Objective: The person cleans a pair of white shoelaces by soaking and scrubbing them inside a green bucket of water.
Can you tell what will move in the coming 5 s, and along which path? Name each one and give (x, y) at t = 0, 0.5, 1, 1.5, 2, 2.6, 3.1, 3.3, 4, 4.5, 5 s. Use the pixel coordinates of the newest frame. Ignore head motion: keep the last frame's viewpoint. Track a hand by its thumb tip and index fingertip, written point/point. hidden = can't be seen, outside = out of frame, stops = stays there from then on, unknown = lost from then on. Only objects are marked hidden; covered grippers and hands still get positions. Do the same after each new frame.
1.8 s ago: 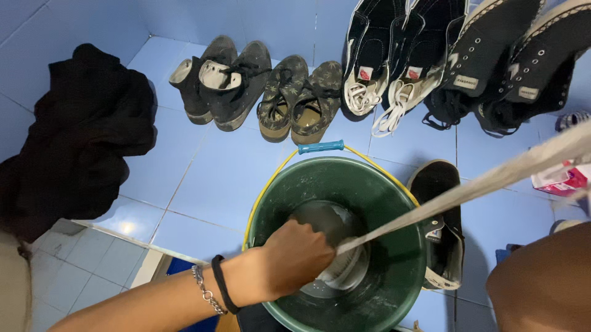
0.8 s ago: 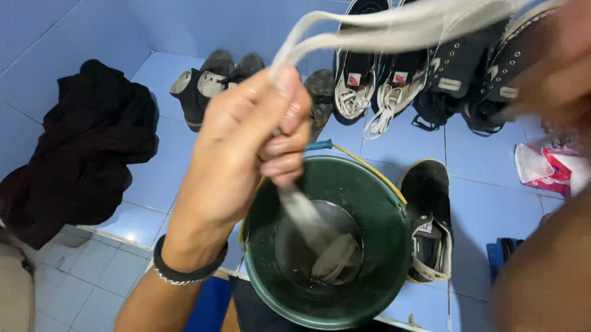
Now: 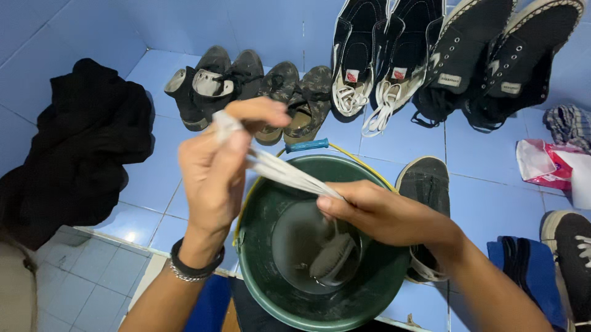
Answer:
white shoelaces: (284, 173) (279, 179) (284, 187) (269, 195) (385, 198) (350, 219) (357, 204) (338, 235) (383, 194) (363, 198) (345, 214)
left hand: (234, 135)/(259, 167) (193, 110)/(197, 157) (200, 150)/(189, 188) (152, 181)/(159, 209) (245, 221)/(228, 170) (347, 229)/(348, 228) (322, 237)/(322, 234) (350, 268)/(351, 170) (326, 245)/(322, 244) (301, 239)/(301, 229) (354, 220)/(332, 228)
right hand: (322, 201)/(340, 222) (323, 210)/(349, 225) (362, 201)/(380, 225) (358, 200)/(353, 209) (415, 181)/(406, 197) (352, 212)/(377, 216) (378, 180)/(386, 195) (339, 226)/(373, 229) (438, 130)/(431, 148) (395, 158)/(392, 175) (358, 203)/(371, 197)

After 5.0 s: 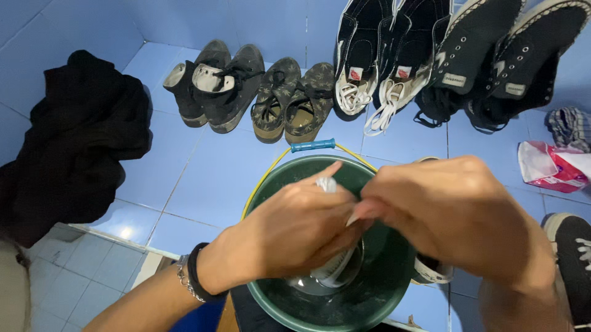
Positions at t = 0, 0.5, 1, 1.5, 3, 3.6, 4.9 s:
white shoelaces: (354, 219) (406, 184) (398, 185) (389, 201) (391, 187) (367, 210) (366, 218)
left hand: (363, 225)/(339, 231) (308, 245)/(299, 252) (297, 233)/(289, 254) (312, 263)/(310, 212) (337, 255)/(335, 163) (348, 234)/(330, 224) (364, 236)/(344, 225)
right hand: (368, 208)/(381, 202) (503, 120)/(482, 138) (487, 127)/(465, 144) (441, 166)/(430, 177) (424, 169)/(417, 181) (390, 193)/(395, 198) (386, 205)/(391, 198)

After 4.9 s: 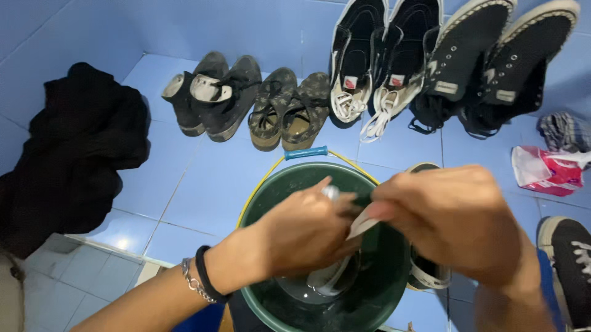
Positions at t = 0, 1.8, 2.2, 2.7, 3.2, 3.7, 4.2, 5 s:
white shoelaces: (364, 223) (461, 163) (373, 223) (348, 221) (332, 235) (426, 185) (363, 216) (356, 205)
left hand: (362, 241)/(343, 231) (310, 230)/(307, 240) (398, 302)/(416, 182) (335, 238)/(348, 191) (332, 212)/(355, 186) (352, 244)/(310, 237) (330, 259)/(344, 156) (338, 252)/(345, 206)
right hand: (383, 210)/(388, 202) (558, 118)/(522, 151) (395, 201)/(393, 197) (379, 228)/(374, 225) (370, 261)/(364, 237) (552, 142)/(476, 149) (378, 181)/(379, 197) (396, 174)/(389, 189)

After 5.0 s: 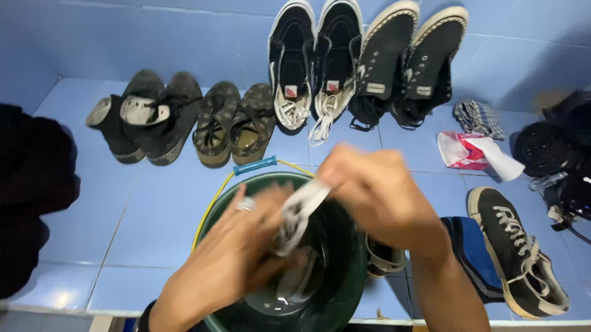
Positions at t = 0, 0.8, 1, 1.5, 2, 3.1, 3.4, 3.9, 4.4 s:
white shoelaces: (301, 210) (366, 163) (374, 145) (288, 212) (267, 213) (246, 258) (267, 250) (262, 256) (253, 247)
left hand: (292, 259)/(293, 212) (278, 246)/(266, 257) (288, 236)/(242, 257) (249, 233)/(255, 180) (248, 213)/(249, 243) (261, 214)/(223, 251) (274, 217)/(236, 251) (274, 224)/(237, 261) (249, 215)/(216, 259)
right hand: (329, 176)/(327, 190) (455, 82)/(404, 109) (489, 59)/(427, 89) (293, 169)/(302, 187) (305, 203)/(313, 212) (270, 252)/(276, 250) (293, 270)/(289, 262) (270, 256)/(286, 258) (298, 272)/(304, 269)

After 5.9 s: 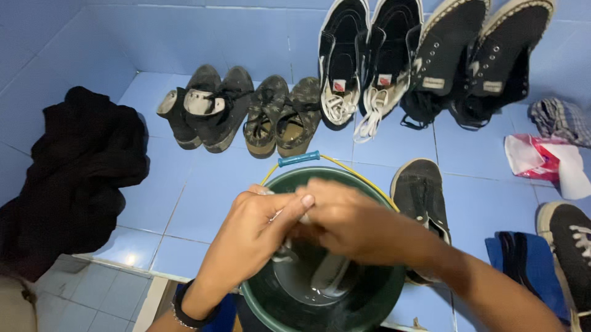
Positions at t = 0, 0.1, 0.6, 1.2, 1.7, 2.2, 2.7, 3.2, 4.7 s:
white shoelaces: (294, 231) (304, 224) (296, 222) (293, 232) (295, 226) (317, 222) (305, 249) (288, 238) (292, 229)
left hand: (310, 199)/(274, 229) (310, 201)/(279, 235) (293, 184)/(259, 218) (302, 195)/(274, 232) (288, 188)/(255, 227) (320, 206)/(314, 238) (309, 212)/(281, 250) (276, 180)/(253, 231) (297, 205)/(267, 240)
right hand: (292, 239)/(296, 233) (298, 237)/(296, 237) (324, 257)/(337, 259) (307, 240)/(304, 239) (330, 259)/(333, 262) (303, 247)/(285, 205) (313, 261)/(341, 271) (318, 268)/(325, 271) (315, 261)/(302, 205)

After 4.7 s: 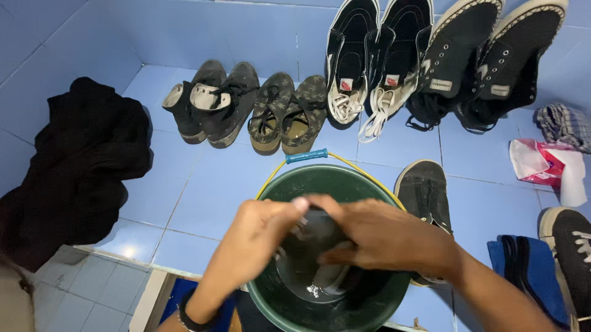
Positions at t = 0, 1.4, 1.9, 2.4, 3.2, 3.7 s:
white shoelaces: (297, 226) (312, 256) (302, 239) (318, 242) (292, 252) (311, 254)
left hand: (302, 202)/(272, 237) (314, 240)/(292, 269) (288, 198)/(282, 251) (314, 223)/(289, 253) (296, 226)/(281, 259) (312, 224)/(287, 264)
right hand: (318, 258)/(306, 203) (309, 268)/(310, 267) (340, 265)/(333, 274) (302, 257)/(310, 235) (319, 274)/(308, 219) (326, 268)/(305, 260)

